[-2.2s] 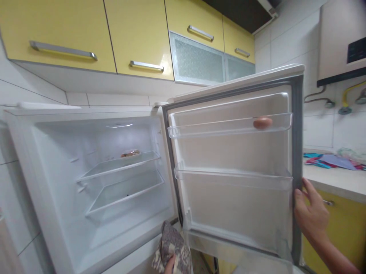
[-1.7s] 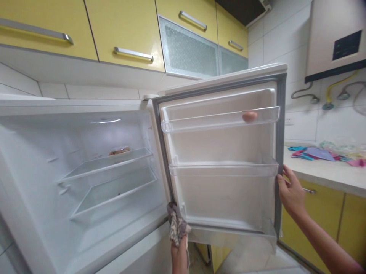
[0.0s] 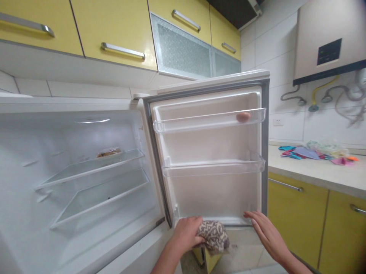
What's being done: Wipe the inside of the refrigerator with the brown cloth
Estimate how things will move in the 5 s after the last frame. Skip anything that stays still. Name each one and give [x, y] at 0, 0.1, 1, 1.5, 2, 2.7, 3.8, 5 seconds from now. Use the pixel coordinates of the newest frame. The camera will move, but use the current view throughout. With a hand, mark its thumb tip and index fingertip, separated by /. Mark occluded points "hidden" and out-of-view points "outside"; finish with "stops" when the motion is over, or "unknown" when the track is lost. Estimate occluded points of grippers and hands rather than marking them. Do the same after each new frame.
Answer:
brown patterned cloth: [209, 235] [198, 235] [245, 229] [205, 233] [213, 229] [214, 229] [222, 226] [198, 229]
left hand: [203, 244]/[201, 228] [193, 246]/[193, 228] [254, 236]/[255, 224] [204, 237]/[208, 222] [220, 244]/[231, 235] [221, 245]/[230, 240] [226, 228]/[226, 223] [194, 232]/[203, 225]
right hand: [251, 223]/[244, 216] [252, 223]/[245, 216] [262, 211]/[253, 200] [258, 216]/[250, 213] [261, 211]/[250, 207] [252, 214]/[246, 212] [261, 220]/[252, 212] [258, 230]/[247, 219]

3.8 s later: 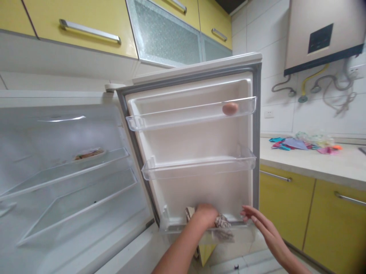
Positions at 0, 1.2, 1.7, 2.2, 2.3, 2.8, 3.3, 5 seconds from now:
brown patterned cloth: [213, 225] [189, 230] [237, 223] [222, 191] [218, 183] [219, 202] [219, 184] [173, 203]
left hand: [217, 227]/[217, 221] [184, 234]/[193, 225] [238, 232]/[239, 223] [227, 199]/[234, 194] [227, 195]/[236, 187] [225, 218]/[223, 219] [218, 189]/[227, 184] [178, 217]/[185, 214]
right hand: [251, 218]/[243, 209] [249, 228]/[238, 218] [247, 228]/[240, 214] [246, 227]/[241, 210] [246, 228]/[239, 213] [245, 227]/[237, 220] [246, 229]/[238, 224] [246, 230]/[240, 224]

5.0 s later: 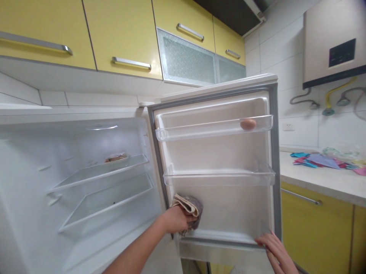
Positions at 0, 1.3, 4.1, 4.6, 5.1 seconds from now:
brown patterned cloth: [188, 212] [243, 215] hidden hidden [274, 255]
left hand: [192, 227]/[199, 224] [247, 230]/[250, 229] [179, 247]/[184, 237] [182, 247]/[184, 242] [183, 249]/[185, 240]

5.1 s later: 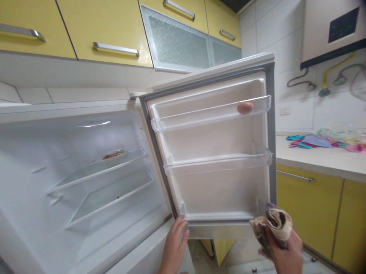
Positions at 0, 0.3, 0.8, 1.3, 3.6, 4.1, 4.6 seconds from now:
brown patterned cloth: [272, 229] [262, 230] [206, 229] [212, 227] hidden hidden hidden
left hand: [188, 232]/[189, 224] [186, 229]/[190, 225] [180, 218]/[180, 210] [181, 220]/[184, 214] [183, 239]/[187, 222] [180, 244]/[186, 222] [169, 178]/[168, 162]
right hand: [266, 235]/[271, 224] [246, 242]/[235, 231] [185, 258]/[177, 257] [198, 251]/[187, 246] unknown

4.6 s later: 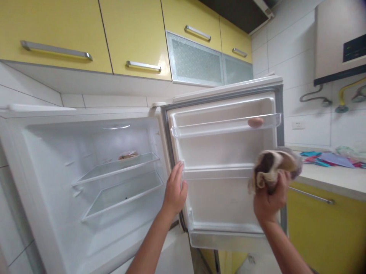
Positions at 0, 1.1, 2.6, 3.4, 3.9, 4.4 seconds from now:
brown patterned cloth: hidden [226, 174] [257, 156] [215, 166] [263, 156] [280, 181]
left hand: [184, 181]/[184, 166] [188, 182]/[189, 167] [186, 186]/[191, 169] [188, 186]/[192, 168] [186, 186]/[190, 169] [184, 186]/[189, 170]

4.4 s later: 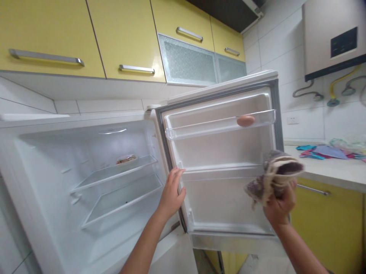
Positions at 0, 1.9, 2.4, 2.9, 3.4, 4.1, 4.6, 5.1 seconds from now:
brown patterned cloth: [276, 177] [245, 178] [235, 161] [227, 147] [187, 150] [231, 149] [210, 154] [190, 158]
right hand: [253, 190]/[250, 170] [244, 169]/[256, 169] unknown

